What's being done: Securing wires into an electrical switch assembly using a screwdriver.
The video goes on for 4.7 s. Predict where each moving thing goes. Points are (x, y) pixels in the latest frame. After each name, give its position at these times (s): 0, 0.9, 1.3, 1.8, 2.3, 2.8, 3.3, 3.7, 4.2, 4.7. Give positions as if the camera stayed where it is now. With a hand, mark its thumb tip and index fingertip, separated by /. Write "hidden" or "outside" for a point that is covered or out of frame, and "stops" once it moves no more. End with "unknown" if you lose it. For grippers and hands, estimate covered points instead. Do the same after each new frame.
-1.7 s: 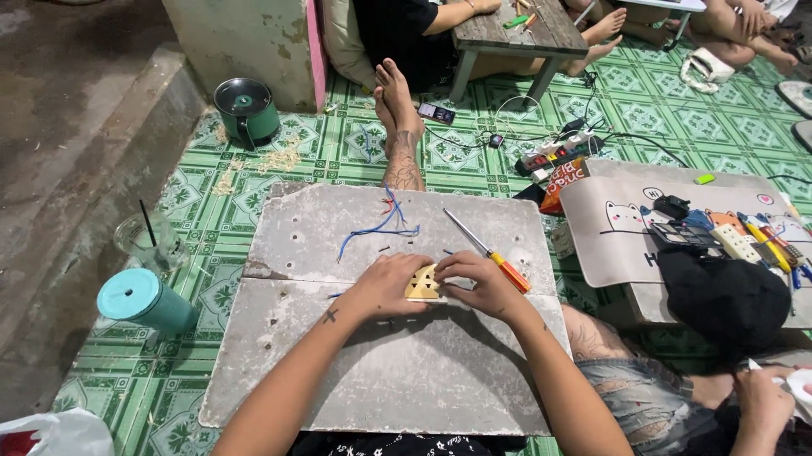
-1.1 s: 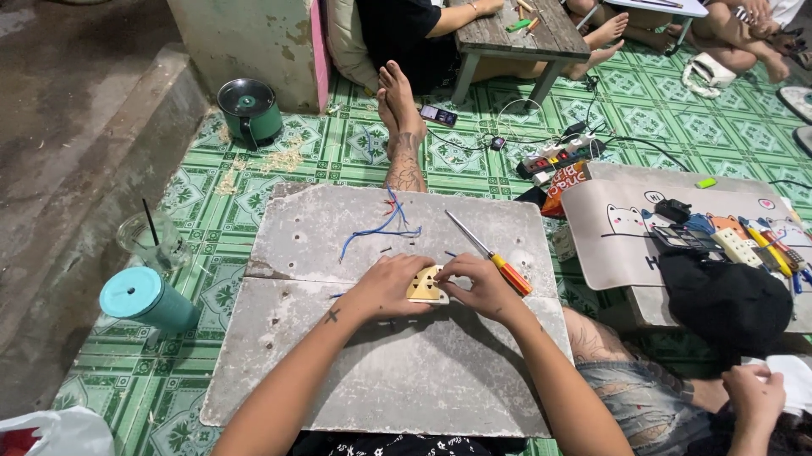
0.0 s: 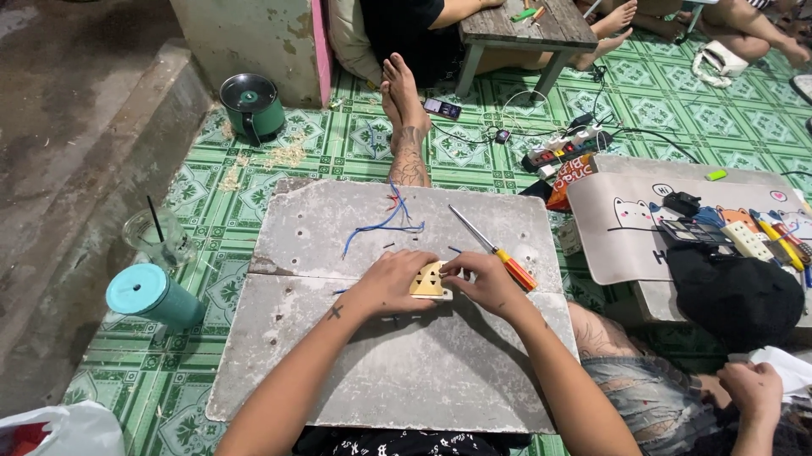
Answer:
left hand: (432, 306)/(438, 259) (432, 305)/(438, 260) (431, 305)/(437, 259) (433, 306)/(438, 258) (434, 306)/(437, 259) (431, 306)/(438, 259) (435, 304)/(438, 260) (435, 303)/(438, 259) (434, 272)/(439, 269) (391, 240)/(392, 239)
right hand: (446, 279)/(441, 272) (446, 281)/(438, 275) (445, 287)/(437, 286) (447, 280)/(440, 276) (450, 284)/(437, 278) (450, 280)/(441, 285) (446, 285)/(441, 289) (450, 275)/(445, 283) (443, 277)/(444, 278) (438, 305)/(433, 283)

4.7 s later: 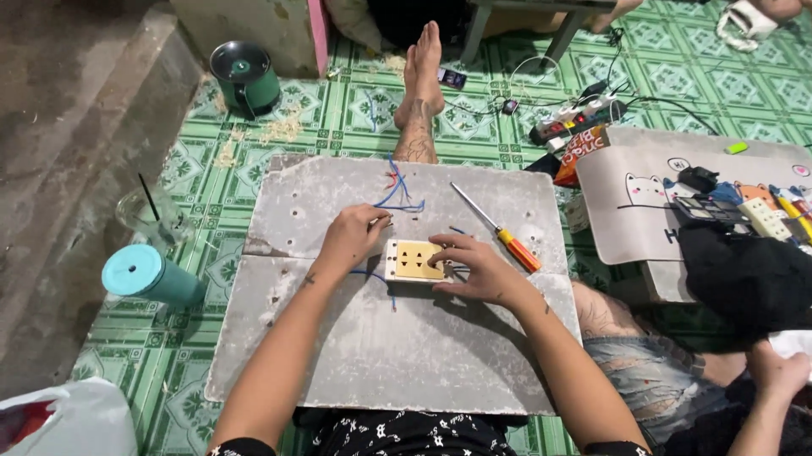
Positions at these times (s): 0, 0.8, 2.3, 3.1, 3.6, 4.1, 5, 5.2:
yellow and white socket faceplate: (415, 260) (420, 255) (385, 205) (408, 236) (427, 275) (421, 272) (423, 281) (425, 277)
beige plastic back box: (415, 279) (420, 275) (440, 260) (476, 208) (517, 196) stops
red and yellow screwdriver: (501, 233) (501, 233) (501, 233) (501, 233) (501, 233) (501, 233) (501, 228) (498, 211)
blue wire piece: (459, 269) (459, 269) (448, 230) (447, 278) (466, 319) (455, 305) (455, 302) (456, 299)
left hand: (388, 220)/(389, 218) (396, 214)/(404, 217) (380, 202)/(389, 197) (403, 212)/(400, 238) (436, 247)/(432, 245) (431, 251)/(417, 237) (422, 299)/(442, 266) (428, 304)/(438, 266)
right hand: (436, 287)/(431, 265) (438, 276)/(434, 252) (451, 272)/(442, 218) (481, 233)/(479, 208) (518, 210)/(518, 187) (509, 223)/(513, 204) (504, 244)/(506, 227) (504, 228)/(499, 204)

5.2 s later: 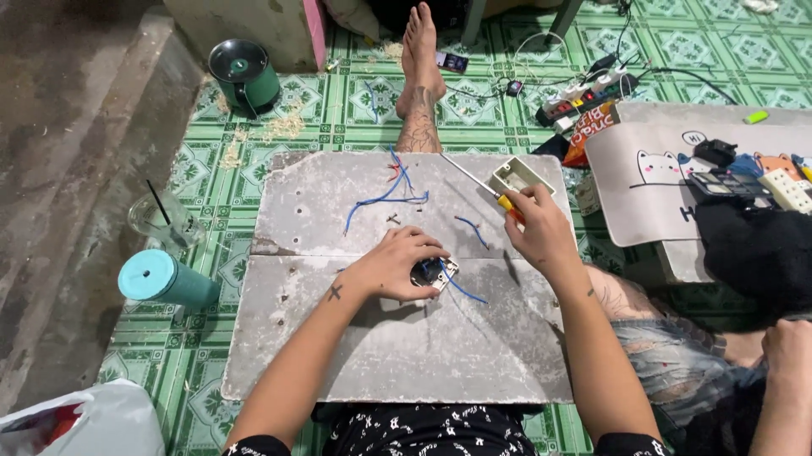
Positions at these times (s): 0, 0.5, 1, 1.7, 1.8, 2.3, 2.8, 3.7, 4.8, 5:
yellow and white socket faceplate: (431, 270) (425, 266) (425, 266) (425, 266) (425, 266) (425, 266) (431, 268) (430, 238) (416, 221) (416, 221)
red and yellow screwdriver: (502, 200) (449, 229) (467, 213) (461, 222) (464, 222) (466, 231) (509, 184) (557, 172) (516, 214) (518, 214)
blue wire piece: (463, 290) (463, 292) (463, 292) (463, 292) (463, 292) (463, 292) (469, 294) (438, 241) (414, 228) (416, 229)
left hand: (435, 296)/(444, 258) (395, 201)/(410, 203) (422, 221)/(423, 218) (418, 221)/(419, 217) (421, 223)/(423, 218) (435, 233)/(433, 227) (452, 289)/(452, 243) (443, 260)/(444, 222) (432, 241)/(408, 221) (431, 240)/(407, 221)
right hand: (509, 217)/(504, 192) (453, 242)/(449, 222) (476, 224)/(481, 205) (471, 234)/(473, 218) (475, 232)/(476, 216) (469, 240)/(467, 224) (511, 196)/(504, 187) (564, 198)/(568, 174) (544, 224)/(544, 214) (544, 221)/(545, 212)

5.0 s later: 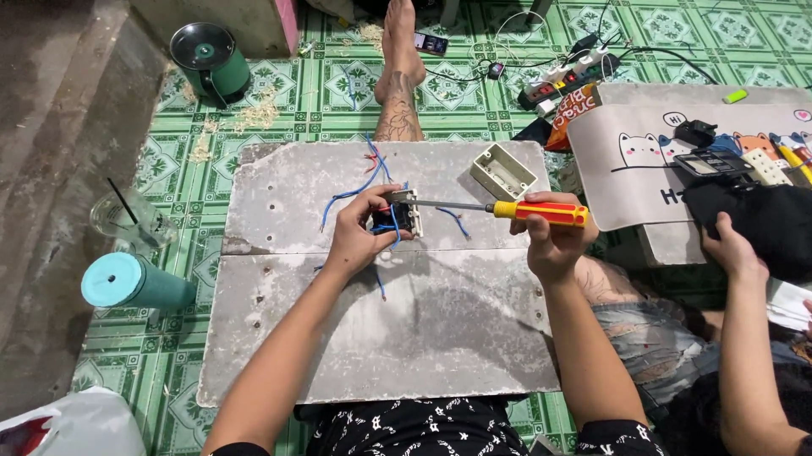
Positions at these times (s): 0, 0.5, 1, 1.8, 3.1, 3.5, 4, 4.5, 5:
yellow and white socket faceplate: (396, 215) (394, 216) (394, 216) (396, 218) (399, 217) (398, 213) (409, 221) (416, 231) (418, 231)
red and yellow screwdriver: (500, 209) (495, 210) (500, 206) (508, 196) (509, 186) (556, 215) (491, 249) (497, 254) (497, 259)
blue wire piece: (396, 224) (396, 226) (409, 231) (419, 237) (394, 253) (402, 253) (417, 246) (438, 234) (440, 235)
left hand: (412, 235)/(386, 216) (412, 234)/(385, 218) (414, 234)/(389, 218) (416, 237)/(391, 222) (418, 236)/(382, 219) (416, 230)/(386, 211) (425, 239)/(396, 219) (426, 250)/(407, 227) (429, 250)/(409, 227)
right hand: (528, 214)/(528, 204) (524, 211)/(527, 202) (516, 209)/(522, 196) (577, 201)/(580, 175) (559, 183)/(583, 147) (598, 216)/(632, 197) (430, 269)/(417, 275) (459, 245)/(456, 247) (457, 248)/(455, 250)

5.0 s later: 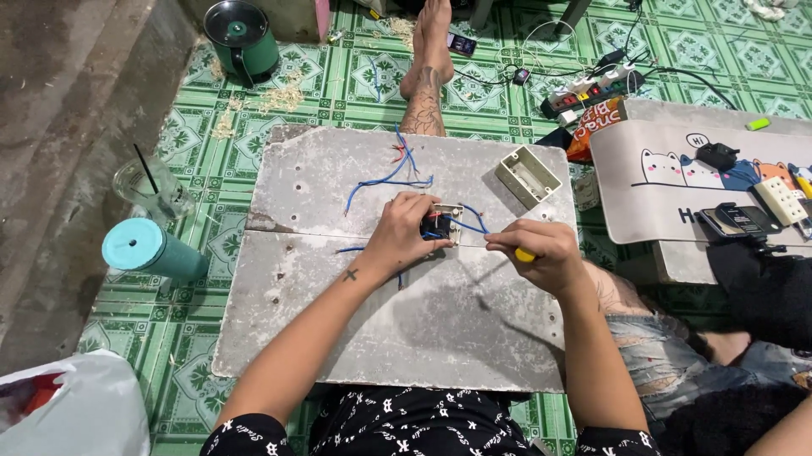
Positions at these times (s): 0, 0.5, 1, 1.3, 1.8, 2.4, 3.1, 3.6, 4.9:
yellow and white socket faceplate: (438, 224) (439, 228) (436, 230) (435, 230) (430, 230) (426, 229) (427, 229) (427, 228) (417, 226)
red and yellow screwdriver: (524, 255) (532, 257) (562, 244) (587, 236) (619, 229) (631, 226) (530, 213) (489, 243) (502, 269)
blue wire piece: (468, 227) (473, 228) (497, 217) (515, 211) (548, 200) (579, 155) (485, 191) (492, 192) (492, 192)
left hand: (449, 243)/(432, 219) (457, 248)/(436, 220) (449, 252)/(429, 222) (449, 253)/(429, 223) (443, 252)/(426, 222) (443, 249)/(426, 217) (443, 251)/(430, 215) (444, 226)/(443, 224) (468, 259)/(473, 258)
right hand: (485, 241)/(483, 243) (490, 234)/(489, 240) (526, 213)/(522, 217) (557, 201)/(553, 204) (597, 191)/(594, 187) (622, 190)/(612, 183) (512, 209)/(509, 191) (487, 257)/(481, 235) (487, 235)/(485, 236)

